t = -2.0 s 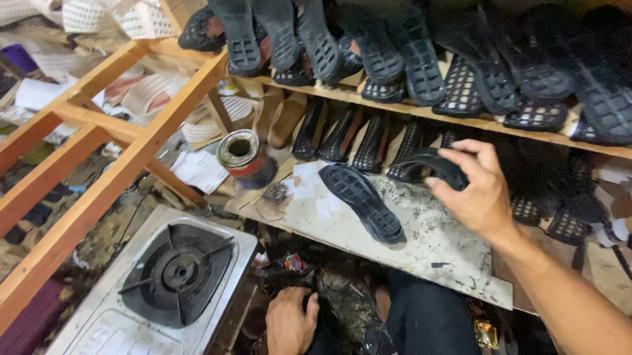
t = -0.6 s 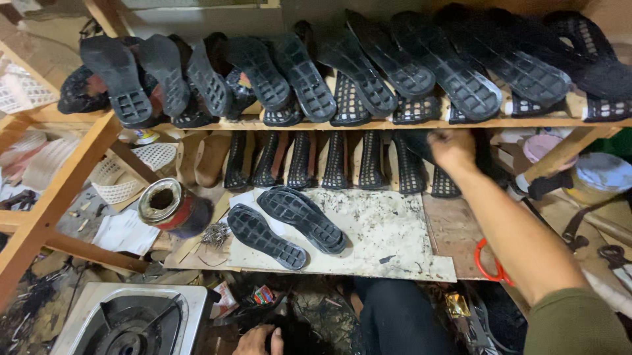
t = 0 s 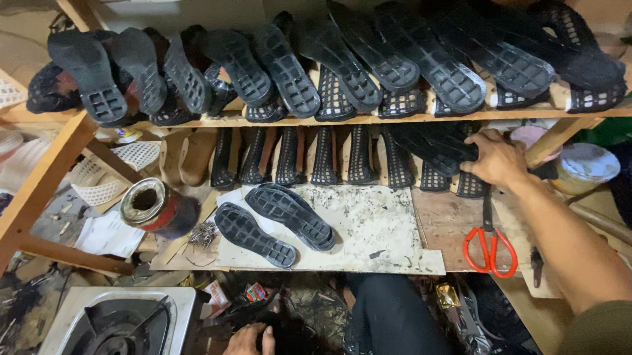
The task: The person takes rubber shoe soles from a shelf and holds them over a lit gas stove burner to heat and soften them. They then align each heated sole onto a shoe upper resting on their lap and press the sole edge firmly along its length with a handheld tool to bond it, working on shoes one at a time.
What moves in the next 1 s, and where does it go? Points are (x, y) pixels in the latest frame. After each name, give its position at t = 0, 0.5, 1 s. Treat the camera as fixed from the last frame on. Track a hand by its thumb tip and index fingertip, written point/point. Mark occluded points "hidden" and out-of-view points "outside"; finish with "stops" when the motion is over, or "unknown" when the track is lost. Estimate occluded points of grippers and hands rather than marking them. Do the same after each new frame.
bunch of black rubber soles: (434, 146) (418, 134) (399, 129)
right hand: (458, 166)/(464, 137) (420, 152)/(426, 121) (409, 148)/(420, 128)

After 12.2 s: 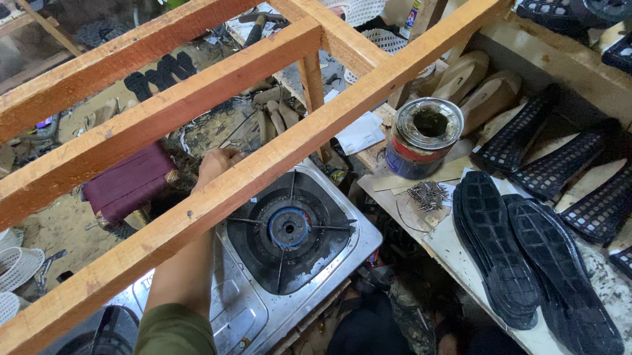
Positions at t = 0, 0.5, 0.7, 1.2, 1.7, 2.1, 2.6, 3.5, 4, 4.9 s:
black mesh shoe upper on wooden last: hidden hidden hidden hidden outside outside outside outside outside (228, 200)
left hand: (251, 148)/(246, 152) (252, 146)/(248, 153) (252, 147)/(249, 153) (288, 226)/(289, 193) (403, 337)/(396, 297) outside/(384, 325) outside/(426, 353) outside outside outside

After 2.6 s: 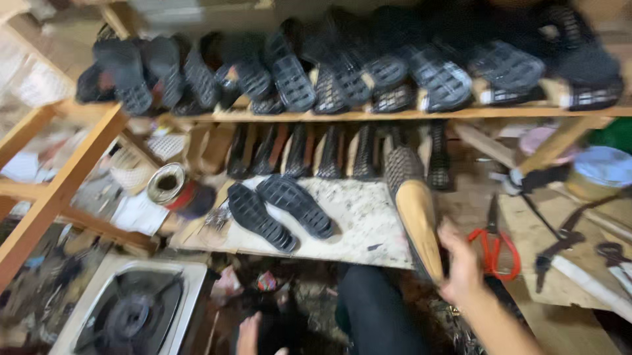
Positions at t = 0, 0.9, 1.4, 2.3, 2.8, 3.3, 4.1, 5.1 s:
black mesh shoe upper on wooden last: (415, 212) (273, 342) (262, 320) (33, 305) (115, 266) (4, 307) (68, 292) outside
left hand: (282, 312)/(250, 283) (260, 327)/(247, 309) (227, 326)/(216, 303) (212, 332)/(220, 329) (198, 339)/(214, 335) (216, 327)/(222, 324) (218, 323)/(222, 311) outside/(279, 326)
right hand: (441, 229)/(424, 215) outside/(298, 329) (303, 304)/(293, 295) (51, 283)/(63, 271) (146, 238)/(132, 235) (52, 288)/(32, 283) (117, 266)/(105, 251) (304, 335)/(296, 337)

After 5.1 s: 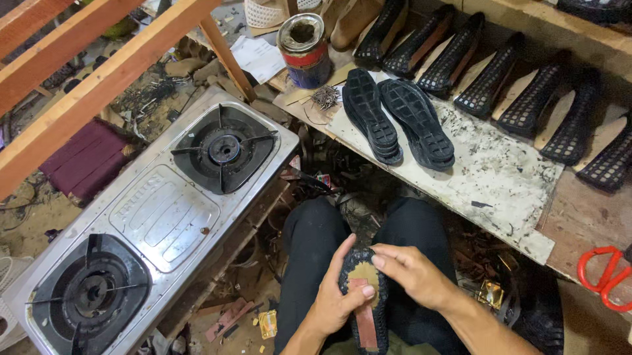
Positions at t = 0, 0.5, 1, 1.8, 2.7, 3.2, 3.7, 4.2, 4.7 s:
black mesh shoe upper on wooden last: (364, 299) (375, 280) (398, 292) hidden hidden hidden (415, 272) (370, 298) (370, 300)
single black rubber sole: (417, 121) (417, 121) (419, 118) (319, 183) (127, 167) (244, 120) (443, 208) (408, 327) (393, 323)
left hand: (370, 287)/(354, 238) (392, 280)/(378, 232) (423, 287)/(431, 258) (318, 202)/(315, 181) (321, 217)/(326, 204) (346, 228)/(347, 212) (416, 296)/(414, 249) (339, 278)/(360, 253) (342, 285)/(365, 262)
right hand: (378, 260)/(365, 257) (419, 201)/(408, 195) (438, 122)/(440, 106) (336, 205)/(336, 185) (155, 164)/(161, 158) (261, 133)/(265, 120) (449, 220)/(443, 194) (417, 330)/(410, 321) (404, 324)/(398, 316)

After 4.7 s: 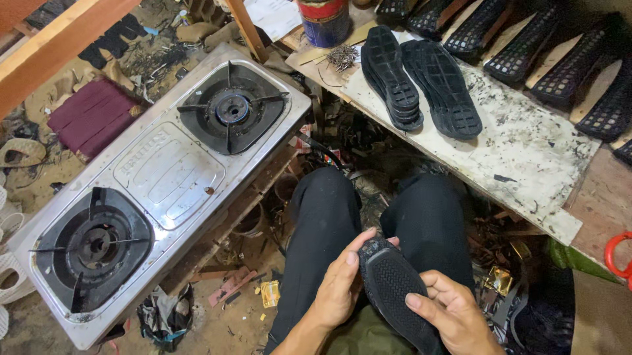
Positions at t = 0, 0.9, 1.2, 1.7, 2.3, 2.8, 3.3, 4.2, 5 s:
black mesh shoe upper on wooden last: (380, 268) (379, 273) (373, 284) (371, 304) (371, 308) (373, 317) (383, 321) (396, 243) (395, 235)
single black rubber sole: (400, 298) (395, 303) (385, 312) (374, 331) (362, 335) (363, 345) (374, 350) (397, 265) (395, 248)
left hand: (351, 251)/(377, 230) (365, 272)/(369, 242) (357, 282)/(363, 258) (350, 306)/(355, 286) (327, 310)/(332, 301) (338, 318)/(332, 310) (363, 329)/(357, 307) (389, 244)/(385, 227) (391, 217)/(385, 196)
right hand: (413, 298)/(406, 290) (406, 310)/(400, 299) (395, 323)/(392, 310) (377, 338)/(375, 329) (374, 336)/(375, 335) (384, 347)/(386, 343) (394, 346)/(396, 339) (410, 255)/(413, 243) (406, 246)/(411, 236)

